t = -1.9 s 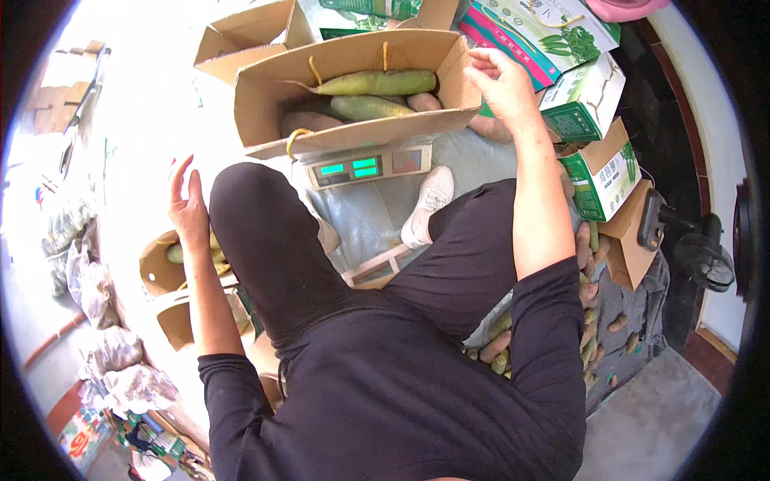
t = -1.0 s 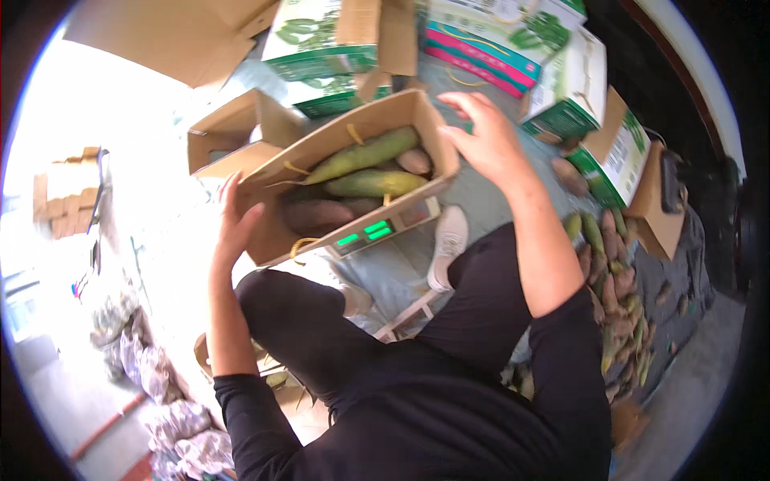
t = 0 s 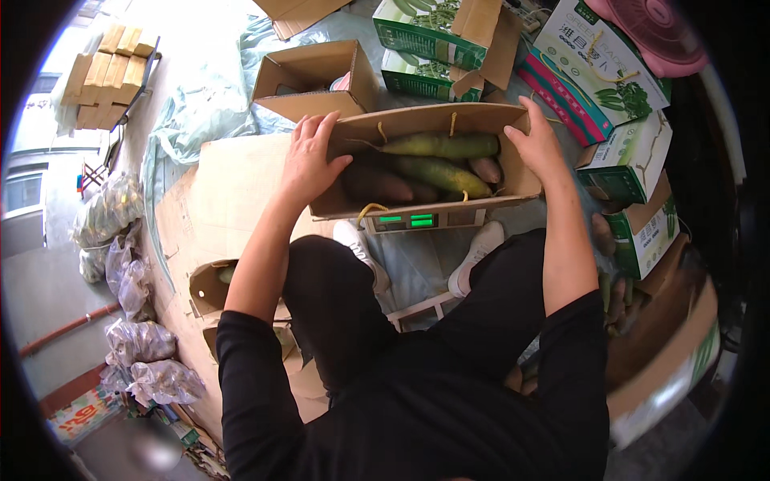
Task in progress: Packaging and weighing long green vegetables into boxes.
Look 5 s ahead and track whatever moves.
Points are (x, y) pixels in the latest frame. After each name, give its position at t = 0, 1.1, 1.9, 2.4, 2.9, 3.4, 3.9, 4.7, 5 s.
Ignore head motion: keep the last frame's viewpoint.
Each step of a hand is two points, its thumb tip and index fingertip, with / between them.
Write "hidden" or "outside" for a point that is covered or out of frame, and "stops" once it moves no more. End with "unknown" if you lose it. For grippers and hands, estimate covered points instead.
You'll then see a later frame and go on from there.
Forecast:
cardboard gift box with yellow handles: (423, 162) (446, 138) (461, 121) (459, 122) (432, 143) (425, 154) (406, 155) (271, 263) (258, 283)
cardboard gift box of green radishes: (214, 286) (214, 286) (247, 304) (282, 368) (233, 376) (233, 376) (233, 376) hidden hidden
left hand: (345, 157)/(336, 113) (282, 267)/(268, 252) (279, 329)/(282, 332) (305, 393)/(308, 388) (271, 309)/(268, 303) (342, 171)/(322, 181) (313, 177)/(307, 183) (224, 313)/(225, 315) (227, 317)/(215, 315)
right hand: (507, 128)/(523, 97) (539, 135)/(541, 131) (550, 128)/(552, 121) (549, 132)/(551, 122) (534, 135)/(536, 130) (537, 143)/(552, 151) (522, 131)/(535, 132) (304, 216)/(317, 214) (376, 163)/(386, 165)

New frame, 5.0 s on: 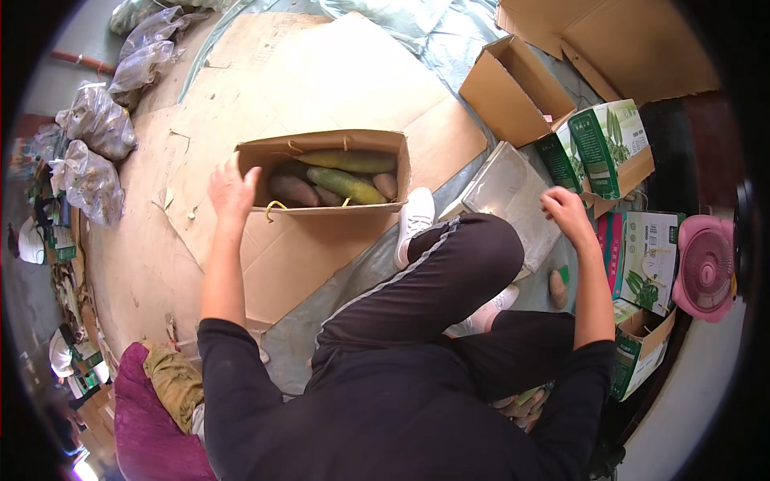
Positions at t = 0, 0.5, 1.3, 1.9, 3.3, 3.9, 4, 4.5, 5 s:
cardboard gift box with yellow handles: (322, 172) (311, 177) (236, 249) hidden hidden hidden hidden hidden hidden
cardboard gift box with yellow handles: hidden hidden (507, 464) (507, 464) (616, 367) (620, 277) (607, 274) (632, 331) (600, 281)
left hand: (256, 175)/(240, 161) (301, 220)/(309, 217) (228, 263)/(227, 259) (529, 216)/(541, 209) (531, 232)/(538, 224) (540, 224)/(577, 210) (537, 224)/(571, 209) (516, 231)/(539, 215) (506, 227)/(526, 215)
right hand: (543, 198)/(541, 203) (544, 267)/(544, 265) (533, 250)/(530, 243) (570, 255)/(571, 245) (577, 368)/(586, 362) (549, 240)/(543, 234) (539, 244)/(533, 238) (603, 300)/(608, 290) (498, 346)/(500, 343)

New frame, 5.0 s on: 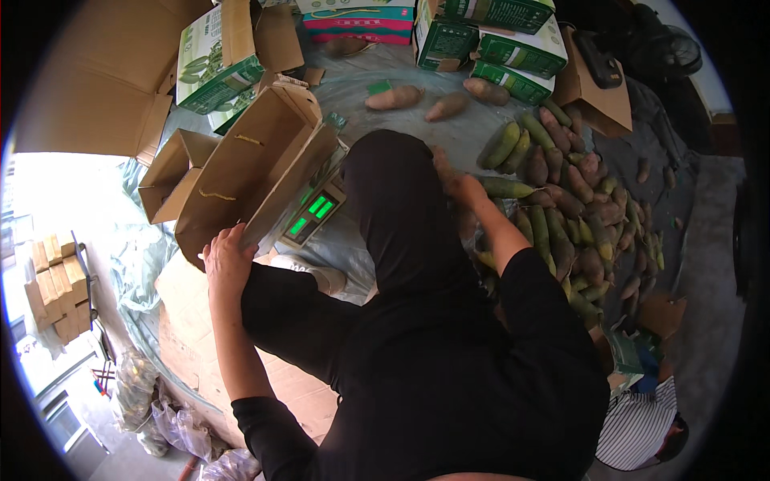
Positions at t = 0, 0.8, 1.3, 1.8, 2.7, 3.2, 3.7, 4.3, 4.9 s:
cardboard gift box with yellow handles: (255, 171) (266, 153) (257, 157) (250, 169) (243, 179) (259, 166) (257, 159) (250, 161) (233, 180)
reddish-brown radish: hidden (466, 202) (470, 202) (455, 140) (291, 179) (295, 161) stops
brown radish: (440, 166) (440, 166) (440, 166) (440, 166) (440, 166) (440, 166) (443, 164) (446, 161) (370, 65)
small tapered brown radish: (446, 107) (431, 87) stops
left hand: (253, 248)/(243, 224) (265, 223)/(264, 210) (264, 224)/(266, 215) (266, 225)/(269, 214) (265, 226)/(269, 216) (266, 224)/(266, 213) (263, 225)/(264, 216) (265, 223)/(267, 215) (269, 221)/(270, 211)
right hand: (450, 188)/(450, 182) (462, 209)/(480, 197) (458, 208)/(478, 198) (440, 151)/(457, 132) (288, 183)/(270, 160) (432, 109)/(434, 97) (438, 192)/(455, 183) (441, 183)/(444, 177) (368, 102)/(366, 60)

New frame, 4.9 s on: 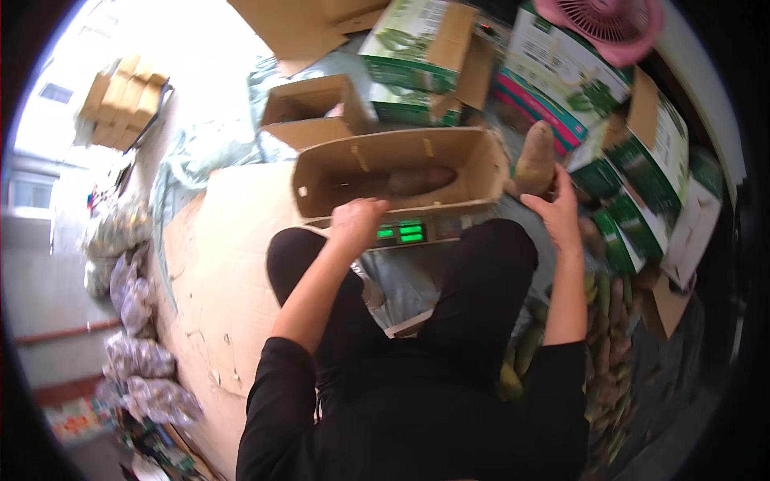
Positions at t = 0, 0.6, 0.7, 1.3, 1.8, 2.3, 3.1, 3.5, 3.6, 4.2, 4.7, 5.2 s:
brown radish: (535, 160) (444, 202) stops
pinkish-brown radish: (521, 192) (521, 192) (521, 192) (521, 192) (522, 194) (496, 218) (541, 185) (400, 152) (367, 168) hidden hidden hidden
left hand: (375, 219)/(381, 211) (372, 220)/(381, 215) (368, 219)/(375, 213) (376, 221)/(379, 215) (373, 224)/(381, 216) (373, 222)/(382, 215) (378, 217)/(382, 214) (375, 217)/(378, 211) (369, 217)/(372, 209) (369, 215)/(372, 206) (360, 217)/(364, 204) (373, 220)/(378, 208)
right hand: (527, 196)/(545, 161) (487, 178)/(484, 157) (516, 179)/(516, 165) (525, 229)/(530, 217) (528, 216)/(530, 196) (498, 235)/(511, 211) (542, 205)/(553, 181) (419, 182)/(421, 148) (376, 189)/(380, 166) (556, 207)/(561, 192) (512, 356)/(522, 352) (486, 385)/(495, 369)

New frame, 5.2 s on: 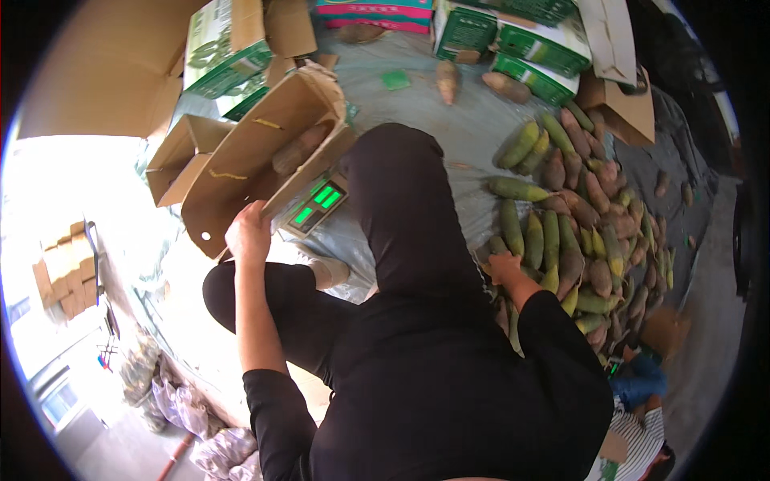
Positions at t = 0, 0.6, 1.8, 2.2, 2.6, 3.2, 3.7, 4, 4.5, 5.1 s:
yellow-tipped green radish: (497, 272) (510, 204) (261, 167) stops
dark green radish: (510, 226) (510, 226) (510, 226) (510, 226) (507, 219) (499, 222) (463, 130) (329, 69) (265, 186) (265, 186)
right hand: (495, 284)/(495, 263) (504, 199)/(514, 178) (491, 140)/(494, 125) (507, 224)/(516, 213) (500, 234)/(519, 218) (498, 238)/(514, 223) (464, 154)/(471, 126) (347, 104)/(341, 56) (358, 96)/(355, 68) (535, 233)/(547, 224)

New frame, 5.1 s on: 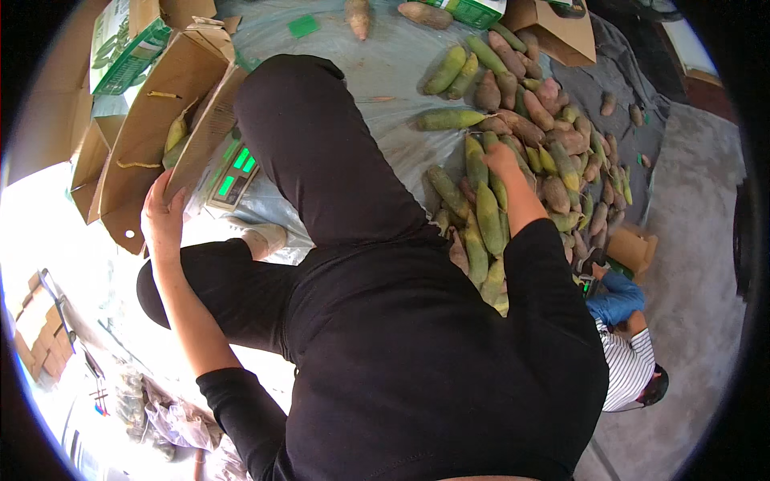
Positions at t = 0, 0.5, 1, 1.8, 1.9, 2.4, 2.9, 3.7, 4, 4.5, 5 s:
plump green radish: (475, 161) (479, 166) (469, 153) (158, 63) (190, 86) (194, 102) stops
long light-green radish: (488, 219) (488, 219) (488, 219) (488, 219) (488, 219) (488, 219) (488, 219) (488, 229) (485, 204) (471, 154) (279, 32)
left hand: (178, 191)/(170, 170) (148, 212)/(137, 192) (156, 208)/(147, 195) (159, 204)/(151, 193) (159, 204)/(152, 194) (151, 208)/(150, 199) (147, 201)/(149, 194) (152, 203)/(150, 195) stops
right hand: (480, 158)/(491, 148) (478, 212)/(497, 185) (458, 154)/(466, 124) (146, 90)/(106, 61) (163, 77)/(129, 53) (433, 112)/(435, 98) (465, 198)/(468, 194) (480, 197)/(489, 198) (475, 184)/(478, 188) (483, 149)/(475, 153) (404, 34)/(396, 41)

